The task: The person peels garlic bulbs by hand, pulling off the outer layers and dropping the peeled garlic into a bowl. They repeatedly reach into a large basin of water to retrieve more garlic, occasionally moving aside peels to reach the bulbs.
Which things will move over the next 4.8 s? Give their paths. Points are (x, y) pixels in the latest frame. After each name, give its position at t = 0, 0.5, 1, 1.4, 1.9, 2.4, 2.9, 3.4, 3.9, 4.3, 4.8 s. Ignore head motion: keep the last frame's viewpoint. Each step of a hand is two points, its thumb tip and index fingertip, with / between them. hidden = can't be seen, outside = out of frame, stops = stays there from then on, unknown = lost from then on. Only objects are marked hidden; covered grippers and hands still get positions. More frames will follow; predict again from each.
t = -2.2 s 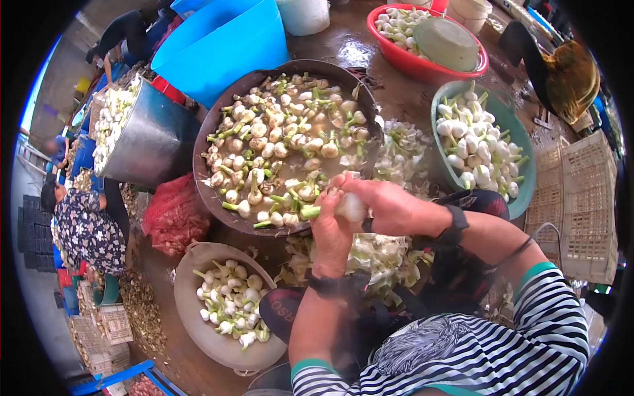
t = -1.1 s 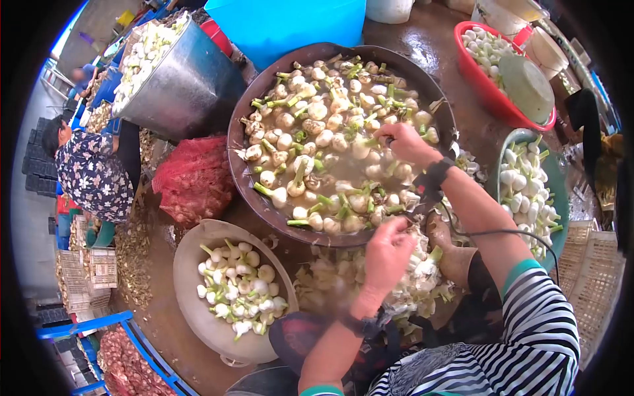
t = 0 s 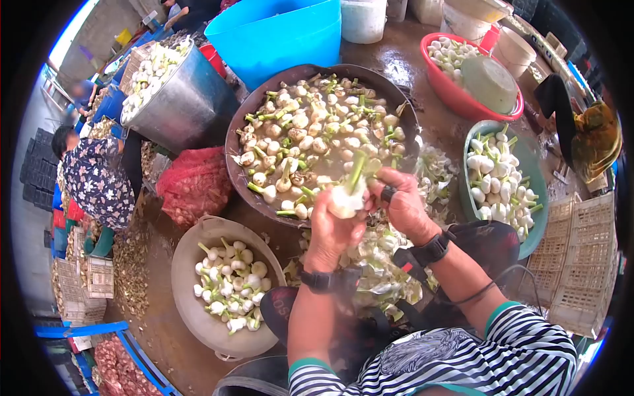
garlic bulb with green stem: (345, 201) (348, 204) (344, 204) (348, 203) (346, 204) (328, 205) (351, 208) (345, 208) (345, 197) (357, 216) (359, 215)
garlic bulb with green stem: hidden hidden hidden hidden hidden hidden hidden (330, 127) (328, 171) (346, 184) (354, 189)
left hand: (329, 188)/(362, 192) (323, 185)/(366, 188) (330, 186)/(345, 186) (334, 188)/(344, 186) (325, 187)/(343, 187) (295, 186)/(329, 168) (340, 191)/(341, 183) (337, 193)/(338, 190) (347, 178)/(321, 163) (361, 193)/(336, 168) (367, 196)/(342, 166)
right hand: (372, 183)/(363, 183) (372, 195)/(365, 195) (379, 195)/(371, 190) (369, 214)/(369, 203) (367, 208)/(361, 202) (399, 257)/(400, 257) (342, 138)/(337, 136) (333, 128)/(334, 127) (336, 144)/(328, 147) (356, 171)/(346, 166) (365, 184)/(360, 179)

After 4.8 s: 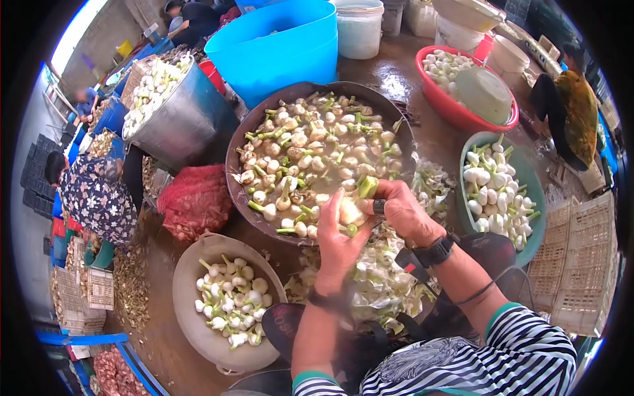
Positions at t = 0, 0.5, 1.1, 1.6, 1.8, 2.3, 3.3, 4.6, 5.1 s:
garlic bulb with green stem: (357, 234) (353, 237) (357, 247) (359, 258) (363, 258) (360, 244) (360, 238) (419, 218) (523, 184)
garlic bulb with green stem: (352, 209) (360, 204) (358, 214) (365, 223) (368, 227) (372, 206) (357, 212) (431, 186) (386, 193)
left hand: (364, 216)/(339, 187) (338, 206)/(350, 207) (366, 221)/(356, 199) (363, 235)/(358, 198) (370, 235)/(369, 212) (363, 223)/(363, 201) (351, 211)/(348, 207) (400, 216)/(394, 190) (370, 212)/(377, 210)
right hand: (362, 205)/(357, 199) (381, 202)/(373, 195) (382, 204)/(375, 205) (393, 239)/(386, 228) (399, 222)/(379, 207) (399, 218)/(390, 214) (374, 222)/(376, 216) (423, 192)/(417, 182) (520, 183)/(520, 178)

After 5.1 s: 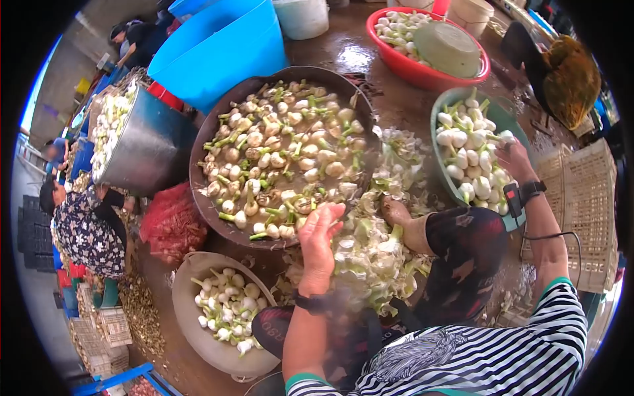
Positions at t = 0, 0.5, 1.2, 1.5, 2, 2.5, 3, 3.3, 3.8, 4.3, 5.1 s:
garlic bulb with green stem: (336, 187) (297, 200) (189, 284) hidden hidden hidden hidden hidden hidden hidden hidden
garlic bulb with green stem: hidden hidden hidden (277, 190) (278, 230) (275, 234) (277, 235) (249, 238) (201, 278) hidden hidden
left hand: (323, 211)/(332, 206) (299, 204)/(306, 193) (189, 279)/(203, 254) (291, 219)/(256, 209) (295, 225)/(267, 214) (246, 228)/(277, 222) (260, 223)/(276, 218) (226, 235)/(236, 223) (184, 285)/(187, 264) (262, 223)/(272, 213) (298, 217)/(305, 211)
right hand: (501, 141)/(500, 135) (324, 186)/(301, 183) (320, 141)/(317, 139) (282, 172)/(281, 172) (278, 209)/(293, 215) (300, 211)/(292, 214) (303, 217)/(294, 214) (369, 217)/(348, 211) (348, 231)/(337, 230) (312, 144)/(301, 142) (296, 148)/(294, 149)

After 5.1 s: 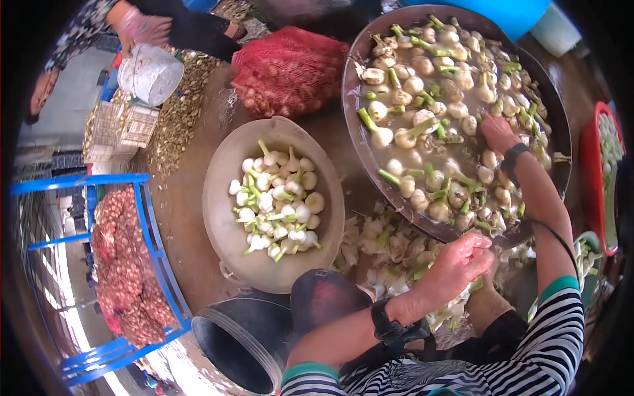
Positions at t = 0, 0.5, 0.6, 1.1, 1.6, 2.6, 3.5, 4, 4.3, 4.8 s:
garlic bulb with green stem: hidden hidden hidden (485, 157) (473, 208) (472, 276) (504, 280) (504, 295) (498, 290) (492, 312)
left hand: (489, 256)/(490, 245) (490, 260)/(492, 247) (487, 252)/(487, 239) (485, 261)/(488, 249) (485, 246)/(460, 197) (479, 306)/(479, 238) (496, 298)/(511, 270) (507, 286)/(521, 272) (492, 266)/(510, 265) (506, 297)/(503, 296)
right hand: (490, 132)/(486, 130) (484, 142)/(473, 133) (486, 133)/(481, 124) (492, 163)/(485, 153) (516, 208)/(509, 196) (503, 287)/(511, 263) (540, 267)/(535, 259) (506, 311)/(519, 291) (511, 315)/(524, 301) (537, 301)/(541, 290)

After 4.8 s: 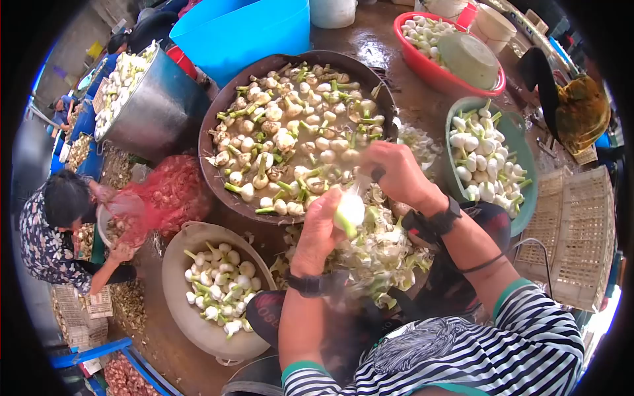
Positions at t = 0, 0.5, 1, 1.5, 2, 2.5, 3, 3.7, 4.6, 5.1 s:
garlic bulb with green stem: (348, 210) (345, 200) (392, 170) hidden hidden hidden hidden hidden hidden hidden
left hand: (334, 192)/(349, 196) (322, 187)/(337, 190) (378, 243)/(359, 234) (351, 187)/(356, 186) (330, 179)/(335, 176) (298, 183)/(287, 174) (329, 182)/(296, 173) (331, 167)/(321, 169) (274, 184)/(272, 178) (293, 203)/(289, 206)
right hand: (378, 172)/(361, 164) (364, 201)/(345, 173) (415, 155)/(395, 155) (438, 121)/(418, 113) (293, 153)/(288, 148) (325, 159)/(313, 150) (315, 169)/(310, 163) (294, 171)/(299, 166) (302, 197)/(302, 182) (339, 188)/(322, 175)

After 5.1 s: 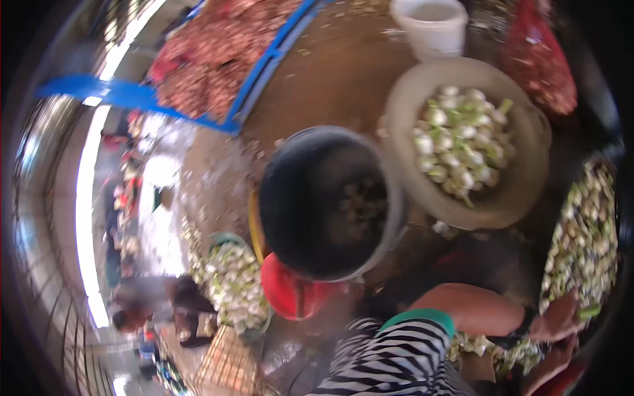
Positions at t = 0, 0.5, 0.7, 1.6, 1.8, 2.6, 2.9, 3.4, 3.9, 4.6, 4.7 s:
garlic bulb with long green stem: (580, 315) (574, 323) (576, 323) (583, 330) (578, 331) (572, 315) (569, 321) (560, 321) (577, 320) (554, 335) (551, 337)
garlic bulb with green stem: hidden hidden hidden hidden hidden hidden hidden (595, 286) (584, 323) (574, 342) (570, 346)
left hand: (577, 322)/(575, 311) (591, 301)/(586, 314) (593, 300)/(587, 314) (584, 330)/(591, 314) (587, 323)/(590, 316) (582, 309)/(581, 305) (575, 315)/(582, 301) (571, 315)/(573, 309) (573, 337)/(589, 315) (562, 341)/(569, 327) (560, 344)/(576, 325)
right hand: (560, 342)/(571, 326) (564, 342)/(566, 337) (568, 345)/(573, 338) (562, 357)/(569, 353) (565, 356)/(570, 353) (579, 317)/(582, 311) (602, 265)/(603, 265) (595, 286)/(596, 283) (585, 335)/(585, 328) (564, 373)/(573, 362) (565, 373)/(567, 363)

